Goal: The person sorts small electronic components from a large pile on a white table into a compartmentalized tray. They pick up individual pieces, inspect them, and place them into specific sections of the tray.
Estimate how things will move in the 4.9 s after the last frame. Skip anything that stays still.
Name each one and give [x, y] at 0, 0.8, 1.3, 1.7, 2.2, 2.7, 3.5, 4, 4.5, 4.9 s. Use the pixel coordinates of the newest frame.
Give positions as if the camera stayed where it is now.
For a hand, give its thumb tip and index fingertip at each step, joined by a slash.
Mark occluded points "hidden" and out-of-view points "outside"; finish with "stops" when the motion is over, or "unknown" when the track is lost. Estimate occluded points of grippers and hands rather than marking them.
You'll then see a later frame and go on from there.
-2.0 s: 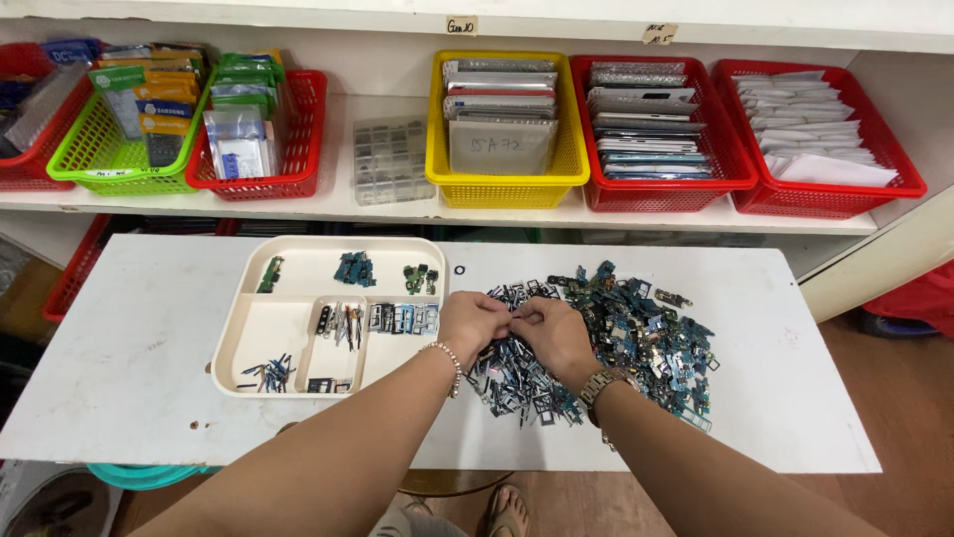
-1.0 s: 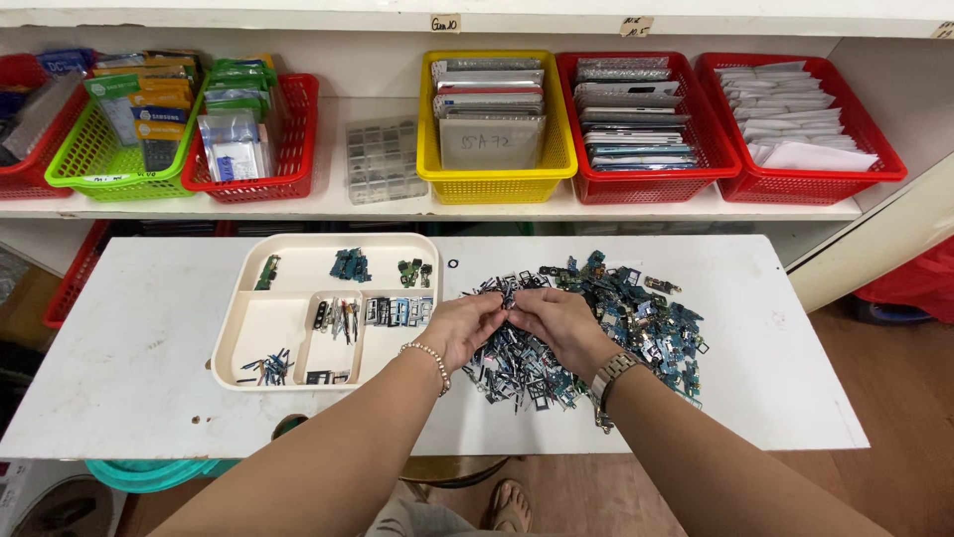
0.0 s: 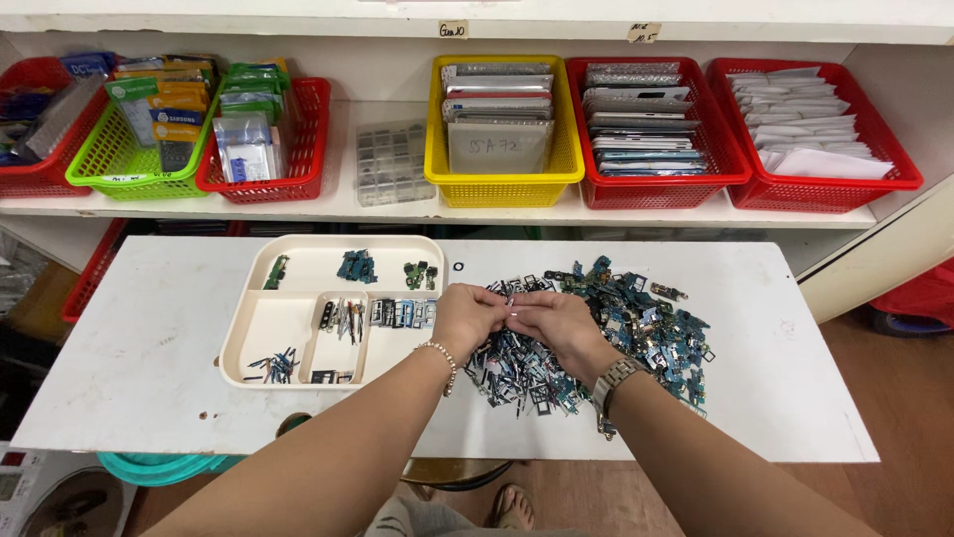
thin dark button strip: [510, 303] [510, 309] [398, 295] [298, 315] [277, 312] hidden hidden hidden hidden hidden
thin silver button strip: hidden hidden hidden hidden hidden hidden hidden [506, 332] [514, 309] [514, 309]
left hand: [505, 310]/[504, 309] [505, 304]/[508, 307] [397, 302]/[384, 287] [291, 321]/[280, 316] [269, 319]/[272, 320] [429, 289]/[433, 294] [479, 320]/[482, 319] [503, 324]/[506, 326] [503, 311]/[507, 315] [507, 309]/[510, 318]
right hand: [518, 313]/[510, 301] [521, 320]/[525, 294] [411, 292]/[407, 290] [304, 306]/[307, 307] [278, 308]/[277, 304] [466, 284]/[463, 287] [496, 347]/[509, 320] [506, 323]/[508, 322] [530, 304]/[520, 307] [523, 312]/[520, 309]

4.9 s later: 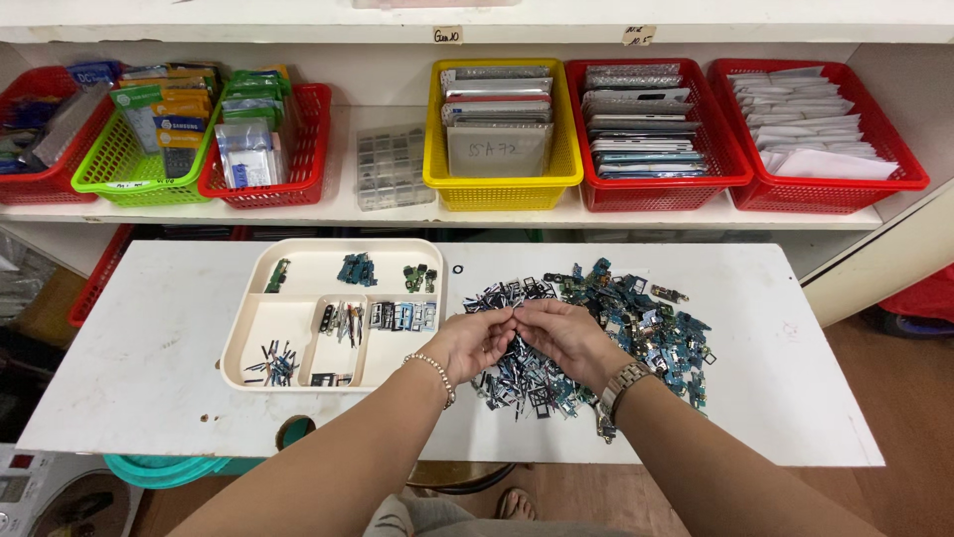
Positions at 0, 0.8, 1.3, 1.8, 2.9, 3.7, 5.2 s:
thin silver button strip: [516, 309] [511, 305] [497, 305] [338, 316] hidden hidden hidden
left hand: [508, 309]/[512, 318] [503, 308]/[505, 321] [492, 312]/[496, 319] [322, 318]/[331, 322] [350, 302]/[355, 312] [548, 322]/[552, 322] [523, 288]/[528, 289]
right hand: [524, 312]/[521, 309] [514, 315]/[509, 307] [507, 304]/[501, 306] [349, 309]/[348, 313] [362, 293]/[359, 294] [567, 346]/[596, 332] [549, 287]/[543, 293]

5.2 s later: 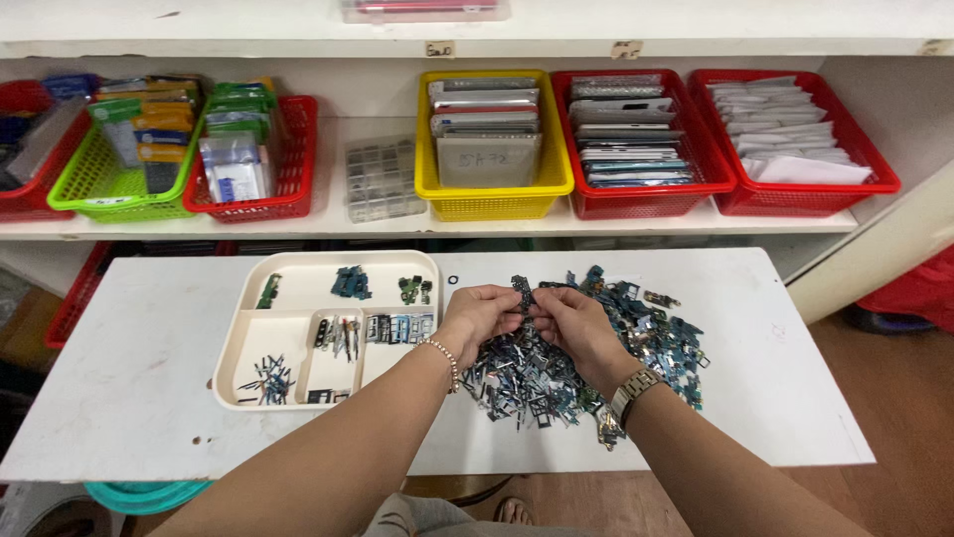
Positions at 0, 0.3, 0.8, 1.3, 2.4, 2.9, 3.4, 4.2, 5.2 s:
small dark circuit board: [522, 292] [441, 286] [377, 277] hidden [368, 282] stops
small blue circuit board: hidden hidden hidden hidden hidden hidden hidden [574, 314] [404, 279]
left hand: [515, 297]/[520, 298] [435, 297]/[434, 295] [342, 284]/[336, 279] [340, 282]/[336, 283] [451, 289]/[447, 285] [565, 323]/[562, 312] [576, 321]/[575, 319] [572, 316]/[570, 311] [397, 290]/[397, 288]
right hand: [542, 296]/[536, 301] [447, 274]/[451, 288] [385, 278]/[383, 275] [350, 286]/[350, 294] [458, 284]/[459, 286] [612, 329]/[619, 316] [599, 333]/[616, 329] [614, 343]/[621, 328] [408, 293]/[413, 283]

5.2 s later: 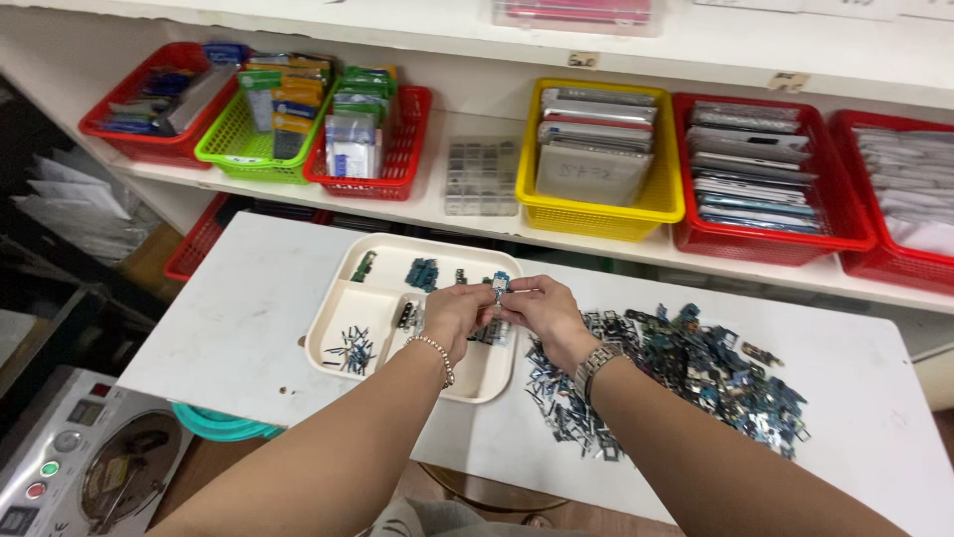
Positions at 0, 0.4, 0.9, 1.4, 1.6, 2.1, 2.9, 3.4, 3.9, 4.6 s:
small blue circuit board: [501, 283] [449, 272] [435, 270] [437, 274] [437, 274] [437, 274] hidden hidden hidden hidden
black SIM tray: hidden hidden hidden hidden hidden hidden [654, 356] [651, 362] [599, 335] [622, 346]
left hand: [492, 293]/[492, 291] [406, 272]/[409, 271] [416, 276]/[420, 271] [491, 290]/[496, 287] [553, 315]/[558, 311] [632, 368]/[630, 368] [635, 350]/[637, 352] [629, 354]/[631, 354] [579, 333]/[581, 325] [601, 343]/[601, 328]
right hand: [506, 299]/[511, 289] [451, 282]/[460, 274] [438, 281]/[443, 274] [513, 288]/[513, 293] [603, 328]/[602, 325] [657, 394]/[676, 378] [654, 362]/[659, 360] [662, 362]/[652, 359] [614, 336]/[611, 337] [640, 337]/[634, 339]

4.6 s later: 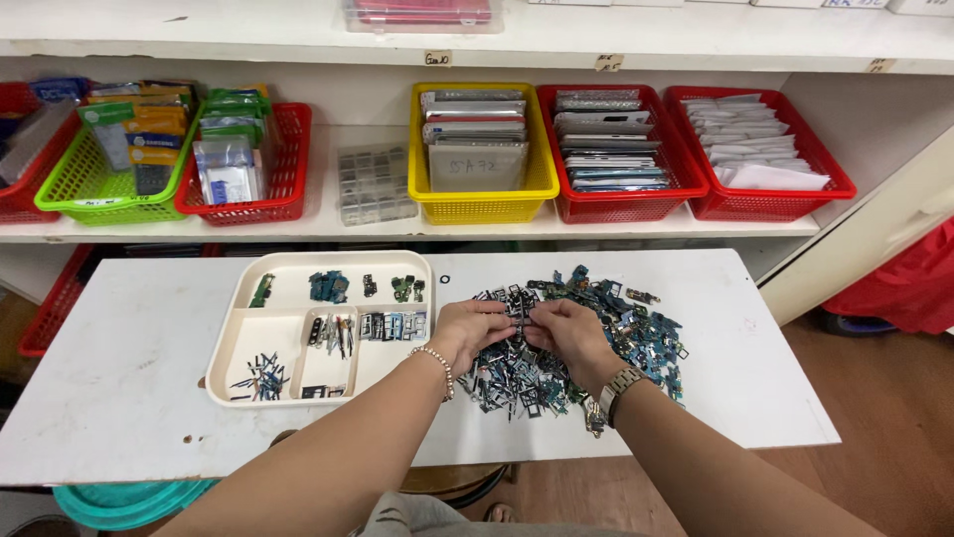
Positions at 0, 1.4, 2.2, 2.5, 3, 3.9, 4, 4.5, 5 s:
black SIM tray: [520, 319] [321, 362] [355, 345] [377, 360] [372, 365] [364, 376] stops
pink SIM tray: hidden hidden hidden hidden hidden [561, 345] [563, 342] [562, 324] [449, 303]
left hand: [505, 322]/[504, 309] [302, 367]/[302, 370] [347, 344]/[338, 350] [359, 338]/[362, 339] [373, 315]/[377, 322] [543, 329]/[540, 333] [543, 331]/[539, 333] [552, 328]/[555, 326] [445, 314]/[444, 311]
right hand: [537, 309]/[533, 312] [330, 362]/[331, 356] [354, 336]/[355, 334] [378, 352]/[383, 347] [386, 330]/[389, 339] [564, 353]/[571, 342] [565, 353]/[571, 341] [575, 334]/[574, 331] [461, 314]/[456, 319]

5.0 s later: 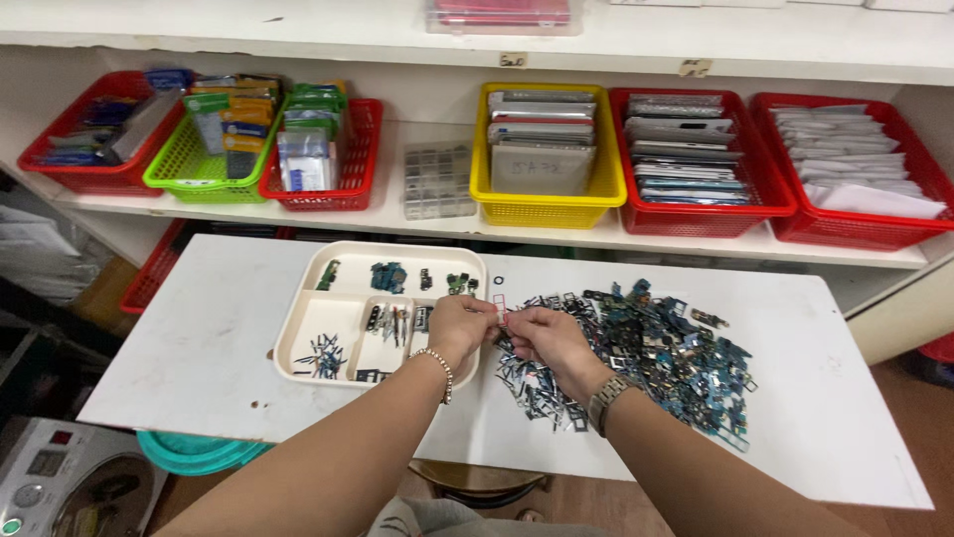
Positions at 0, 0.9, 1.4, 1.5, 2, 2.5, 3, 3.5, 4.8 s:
pink SIM tray: [499, 307] [480, 318] [469, 324] [469, 324] [469, 324] [469, 324] [469, 324] hidden hidden
black SIM tray: hidden hidden hidden hidden hidden [596, 322] [561, 328] [435, 337] hidden
left hand: [494, 319]/[493, 315] [505, 305]/[497, 310] [563, 358]/[555, 346] [572, 364]/[560, 347] [584, 344]/[584, 341] [579, 319]/[582, 323] [551, 329]/[554, 334] [406, 314]/[411, 319] [436, 312]/[440, 321]
right hand: [512, 321]/[505, 325] [567, 318]/[567, 323] [604, 362]/[606, 351] [601, 369]/[605, 348] [604, 353]/[605, 344] [613, 324]/[608, 332] [568, 323]/[566, 330] [444, 337]/[435, 332] [441, 337]/[438, 341]

